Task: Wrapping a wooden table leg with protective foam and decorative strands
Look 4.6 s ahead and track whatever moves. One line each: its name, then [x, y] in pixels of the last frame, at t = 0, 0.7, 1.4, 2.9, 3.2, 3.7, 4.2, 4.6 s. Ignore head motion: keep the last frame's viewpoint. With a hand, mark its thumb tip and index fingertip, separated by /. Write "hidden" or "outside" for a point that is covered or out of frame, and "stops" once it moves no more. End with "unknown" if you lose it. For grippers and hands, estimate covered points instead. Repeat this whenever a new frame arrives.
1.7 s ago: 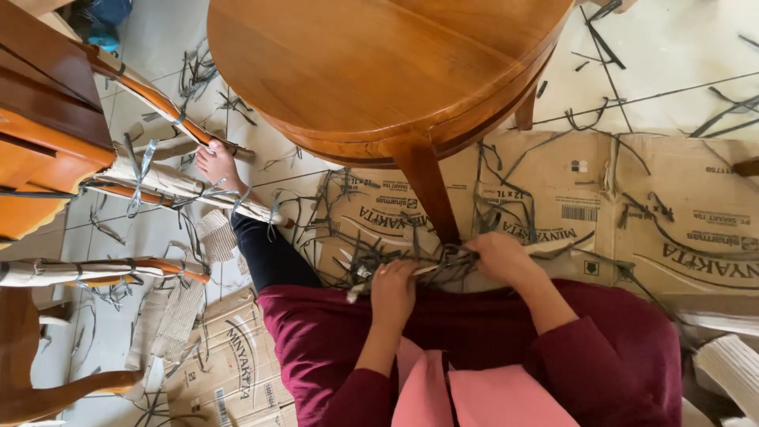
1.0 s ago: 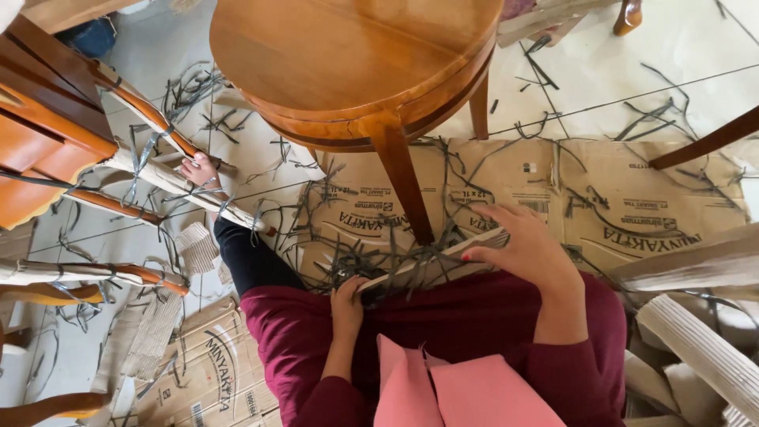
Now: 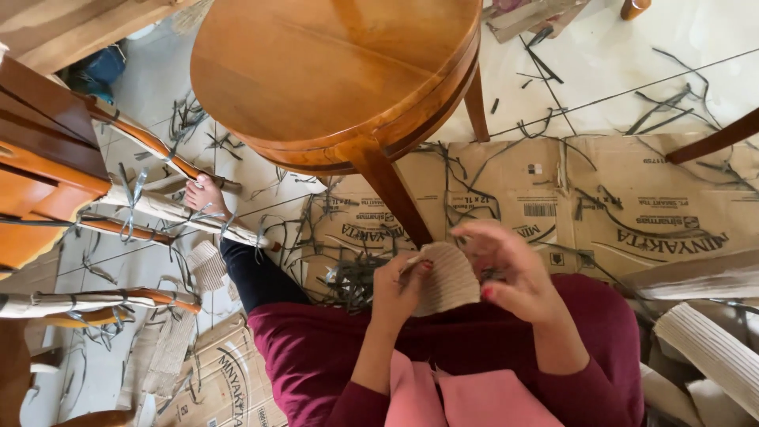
beige corrugated cardboard wrap: [445, 279] [457, 256] [421, 209] [407, 198] [402, 210] [393, 196] stops
left hand: [428, 263]/[430, 262] [423, 296]/[420, 285] [414, 255]/[382, 220] [388, 221]/[386, 199] [384, 210]/[383, 206] [353, 189]/[350, 179] [381, 199]/[345, 178] [385, 208]/[363, 176]
right hand: [479, 291]/[467, 217] [431, 258]/[428, 233] [400, 226]/[425, 194] [433, 207]/[428, 186] [424, 196]/[420, 194] [414, 173]/[422, 161] [410, 191]/[422, 179] [404, 194]/[409, 177]

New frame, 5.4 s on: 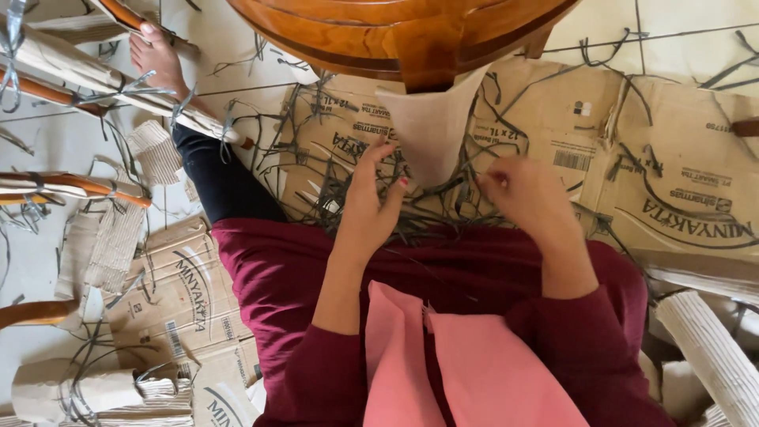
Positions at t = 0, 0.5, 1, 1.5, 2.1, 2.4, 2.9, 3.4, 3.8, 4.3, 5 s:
dark gray plastic tying strand: hidden hidden hidden hidden [414, 208] [426, 207] [534, 167] [602, 138] [534, 104] [480, 101] [480, 95]
left hand: [402, 181]/[387, 144] [375, 216]/[378, 196] [398, 226]/[375, 216] [385, 232]/[383, 224] [387, 232]/[388, 230] [408, 222]/[411, 225] [427, 249]/[436, 245] [411, 237]/[412, 227] [395, 216]/[400, 199] [381, 174]/[357, 148] [356, 136]/[360, 138]
right hand: [485, 181]/[489, 181] [392, 235]/[394, 230] [426, 226]/[423, 224] [438, 228]/[441, 219] [424, 221]/[411, 197] [440, 202]/[430, 207] [524, 167]/[521, 163] [602, 141]/[595, 133] [544, 105]/[538, 93] [499, 87]/[489, 85] [497, 90]/[489, 82]

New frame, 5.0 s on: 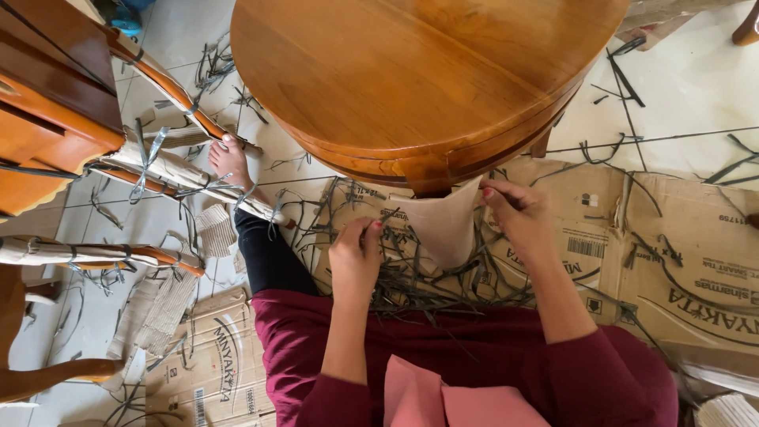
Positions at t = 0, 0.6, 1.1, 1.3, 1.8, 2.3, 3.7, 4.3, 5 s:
dark gray plastic tying strand: [474, 193] [417, 227] [438, 240] [429, 242] [436, 233] [488, 207] [513, 244] [534, 204] [522, 189]
left hand: [374, 224]/[377, 225] [414, 249]/[417, 257] [445, 257]/[447, 259] [451, 259]/[451, 262] [435, 224]/[443, 217] [423, 232]/[430, 229] [517, 248]/[544, 240] [519, 263]/[520, 243] [427, 277]/[434, 260]
right hand: [489, 190]/[482, 183] [452, 218]/[473, 206] [443, 243]/[447, 220] [437, 250]/[429, 234] [461, 241]/[443, 232] [491, 212]/[497, 202] [523, 293]/[526, 266] [549, 206]/[537, 200] [532, 192]/[533, 193]

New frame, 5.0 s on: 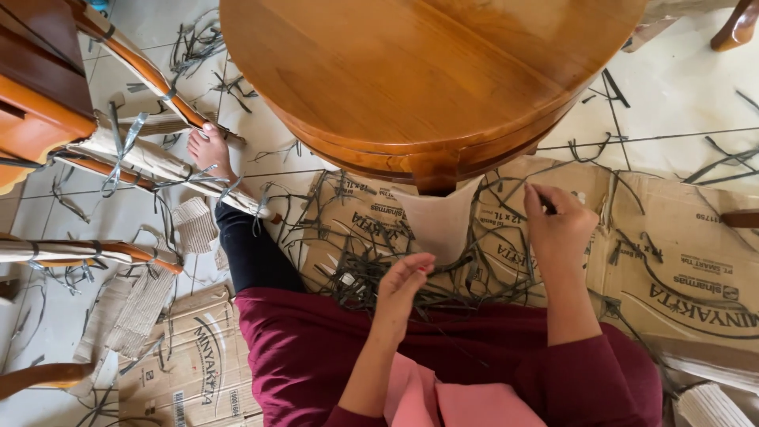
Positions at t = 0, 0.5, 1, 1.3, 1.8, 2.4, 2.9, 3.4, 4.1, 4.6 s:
beige corrugated cardboard wrap: [440, 223] [440, 223] [440, 223] [440, 223] [431, 232] [428, 212] [427, 210] [431, 213] [434, 206] [439, 216]
dark gray plastic tying strand: [521, 184] [483, 190] [474, 195] [477, 193] [401, 234] [400, 244] [415, 246] [439, 231] [446, 232] [440, 228]
left hand: [423, 272]/[430, 255] [366, 223]/[355, 212] [372, 217]/[374, 209] [370, 240]/[370, 226] [406, 246]/[415, 250] [382, 237]/[394, 241] [409, 258]/[424, 265] [435, 228]/[451, 215] [456, 215]/[469, 214] [443, 214]/[459, 212]
right hand: [531, 186]/[531, 187] [489, 189]/[482, 195] [476, 190]/[470, 199] [485, 202]/[484, 182] [443, 225]/[467, 219] [416, 213]/[434, 217] [427, 222]/[405, 208] [444, 231]/[433, 232] [437, 241]/[447, 226] [473, 213]/[467, 209]

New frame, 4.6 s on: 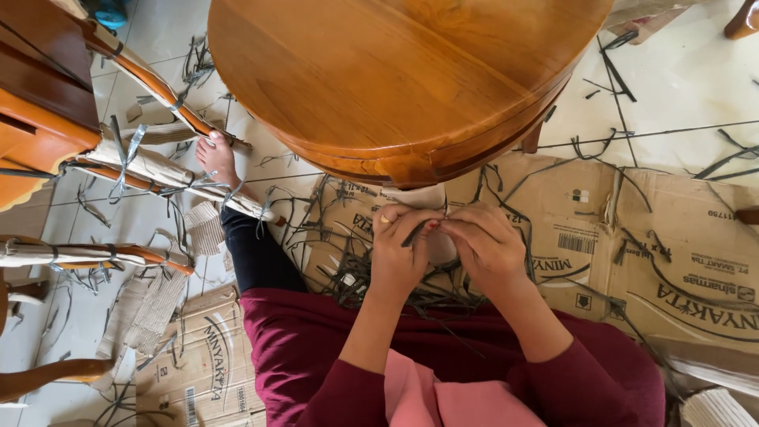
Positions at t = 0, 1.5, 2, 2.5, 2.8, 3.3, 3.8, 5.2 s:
dark gray plastic tying strand: [421, 230] [416, 222] [413, 233] [422, 217] [426, 209] [426, 208] [422, 223] [414, 208]
left hand: [426, 217]/[442, 214] [422, 234]/[418, 227] [385, 229]/[373, 226] [388, 209]/[372, 223] [386, 207]/[379, 212] [406, 212]/[408, 214] [407, 211]/[413, 213] [411, 224]/[395, 204]
right hand: [452, 215]/[447, 211] [429, 227]/[441, 254] [422, 233]/[426, 236] [451, 225]/[445, 237] [453, 213]/[442, 222] [449, 214]/[445, 226] [419, 242]/[417, 249] [429, 207]/[415, 210]

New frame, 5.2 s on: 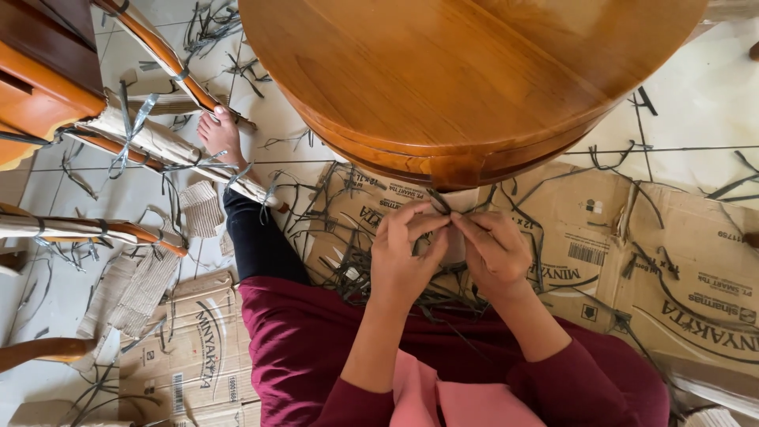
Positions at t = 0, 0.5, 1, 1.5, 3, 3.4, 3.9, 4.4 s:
left hand: [442, 227]/[429, 205] [437, 223]/[412, 200] [440, 223]/[409, 216] [426, 217]/[402, 231] [404, 328]/[410, 316] [399, 323]/[404, 310] [411, 329]/[411, 313] [418, 358]/[416, 338]
right hand: [463, 210]/[448, 213] [457, 217]/[451, 223] [454, 221]/[447, 222] [465, 215]/[460, 222] [391, 285]/[398, 274] [395, 280]/[399, 282] [424, 290]/[421, 299] [389, 305]/[391, 303]

